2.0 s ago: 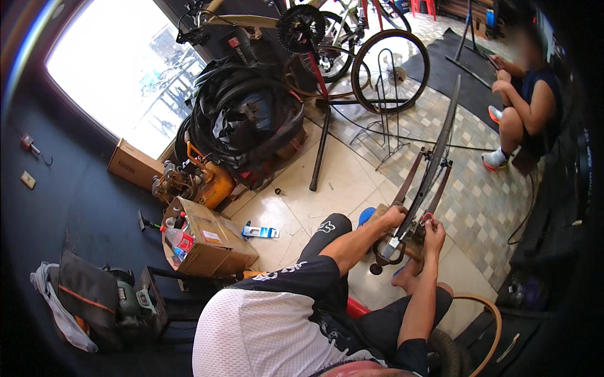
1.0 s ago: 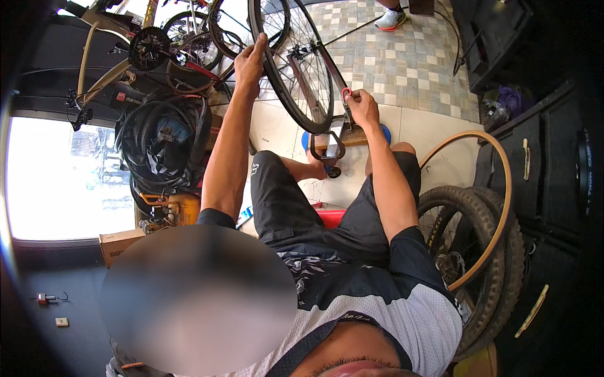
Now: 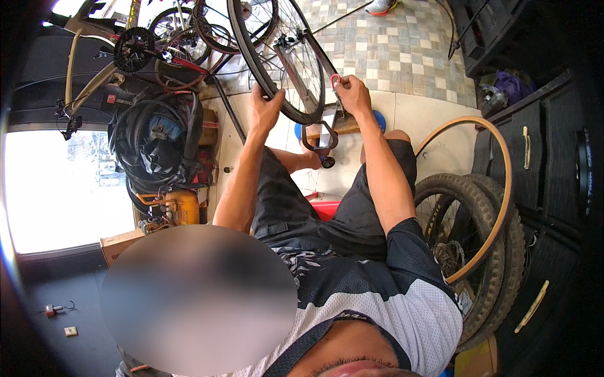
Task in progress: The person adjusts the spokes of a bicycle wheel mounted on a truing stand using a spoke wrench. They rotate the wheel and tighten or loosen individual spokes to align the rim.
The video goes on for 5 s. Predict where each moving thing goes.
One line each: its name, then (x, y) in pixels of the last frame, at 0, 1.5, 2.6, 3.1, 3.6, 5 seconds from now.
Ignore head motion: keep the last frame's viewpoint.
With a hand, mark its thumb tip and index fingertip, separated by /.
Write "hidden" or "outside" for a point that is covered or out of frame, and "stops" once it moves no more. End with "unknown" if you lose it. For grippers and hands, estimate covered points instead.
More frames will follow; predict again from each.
small red spoke wrench: (335, 80) (335, 82) (336, 82) (336, 82) (335, 82) (315, 106)
left hand: (283, 91)/(273, 91) (286, 90)/(268, 89) (271, 74)/(256, 74) (269, 69)/(256, 71) (286, 99)/(273, 95) (313, 103)/(314, 110)
right hand: (336, 83)/(340, 84) (336, 85)/(341, 85) (336, 85)/(341, 86) (336, 84)/(341, 85) (336, 86)/(341, 86) (314, 110)/(319, 109)

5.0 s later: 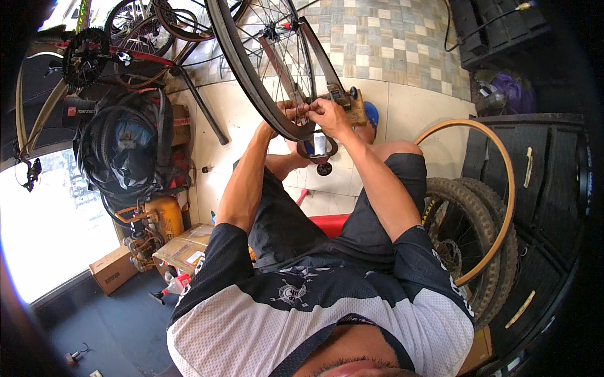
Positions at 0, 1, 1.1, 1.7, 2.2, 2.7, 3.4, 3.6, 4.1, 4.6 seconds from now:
black spoked bicycle wheel: (263, 42) (266, 39) (265, 39) (263, 40) (264, 41) (260, 41) (261, 40) (263, 38) (262, 35) (277, 37)
small red spoke wrench: (309, 108) (309, 108) (310, 107) (311, 106) (306, 107) (307, 110) (306, 109) (308, 108) (310, 99) (325, 98)
left hand: (306, 105)/(305, 112) (309, 105)/(307, 112) (311, 106)/(307, 111) (302, 99)/(303, 100) (301, 100)/(302, 111) (308, 111)/(301, 111) (305, 105)/(300, 114) (309, 104)/(299, 113) (275, 88)/(274, 89) (225, 33)/(215, 37)
right hand: (308, 113)/(312, 111) (307, 114)/(311, 113) (308, 114)/(311, 112) (311, 110)/(317, 109) (308, 111)/(309, 111) (307, 113)/(306, 111) (304, 113)/(308, 111) (308, 114)/(310, 110) (312, 103)/(316, 103) (327, 102)/(330, 100)

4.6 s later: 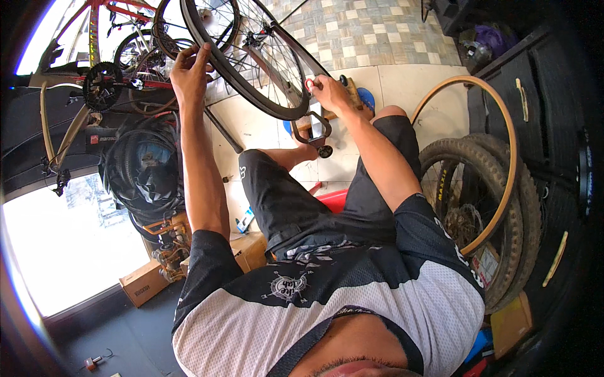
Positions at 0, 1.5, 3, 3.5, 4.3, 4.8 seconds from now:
left hand: (207, 44)/(203, 50) (253, 81)/(240, 87) (259, 86)/(246, 90) (259, 88)/(240, 89) (262, 95)/(243, 95) (265, 96)/(250, 95)

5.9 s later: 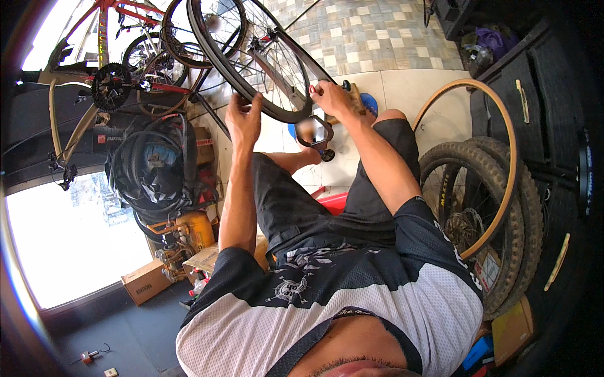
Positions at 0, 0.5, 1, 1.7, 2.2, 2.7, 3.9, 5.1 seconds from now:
black spoked bicycle wheel: (250, 43) (249, 44) (249, 48) (250, 58) stops
small red spoke wrench: (312, 90) (311, 90) (305, 98) (302, 103) stops
left hand: (260, 96)/(250, 99) (243, 81)/(238, 88) (276, 98)/(280, 98) (298, 102)/(299, 111) (302, 101)/(298, 110) (296, 99)/(297, 111) (298, 99)/(298, 101) (300, 98)/(297, 107)
right hand: (312, 95)/(317, 93) (312, 96)/(316, 93) (306, 101)/(311, 101) (302, 108)/(307, 106) stops

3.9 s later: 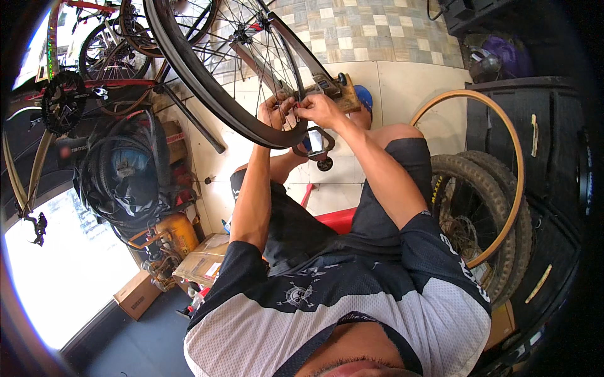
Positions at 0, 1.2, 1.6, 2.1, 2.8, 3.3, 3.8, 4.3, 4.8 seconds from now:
black spoked bicycle wheel: (230, 45) (227, 44) (227, 44) (227, 44) (228, 43) (229, 40) (227, 42) (230, 37) (244, 42)
small red spoke wrench: (296, 106) (295, 103) (294, 103) (296, 103) (298, 89) (301, 85) (300, 85) (307, 80) (320, 79)
left hand: (293, 99)/(291, 101) (293, 97)/(289, 107) (292, 97)/(291, 107) (295, 101)/(290, 112) (287, 79)/(292, 78) (287, 78)/(292, 78) (275, 76)/(281, 73) (263, 74)/(263, 72) (138, 34)/(167, 35)
right hand: (295, 112)/(302, 110) (295, 108)/(296, 107) (295, 110)/(299, 107) (297, 109)/(299, 104) (302, 91)/(305, 89) (305, 87)/(308, 85) (304, 86)/(308, 85) (311, 82)/(315, 81) (323, 83)/(328, 81)

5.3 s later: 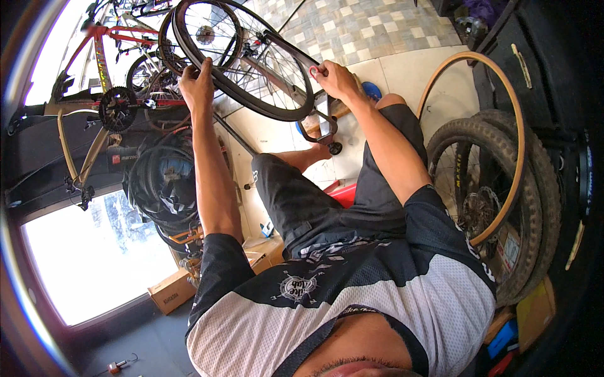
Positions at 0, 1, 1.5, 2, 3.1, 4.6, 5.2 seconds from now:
left hand: (208, 59)/(204, 68) (231, 82)/(219, 86) (261, 103)/(253, 105) (257, 99)/(251, 101) (246, 93)/(233, 94) (268, 105)/(261, 107) (283, 116)/(276, 116)

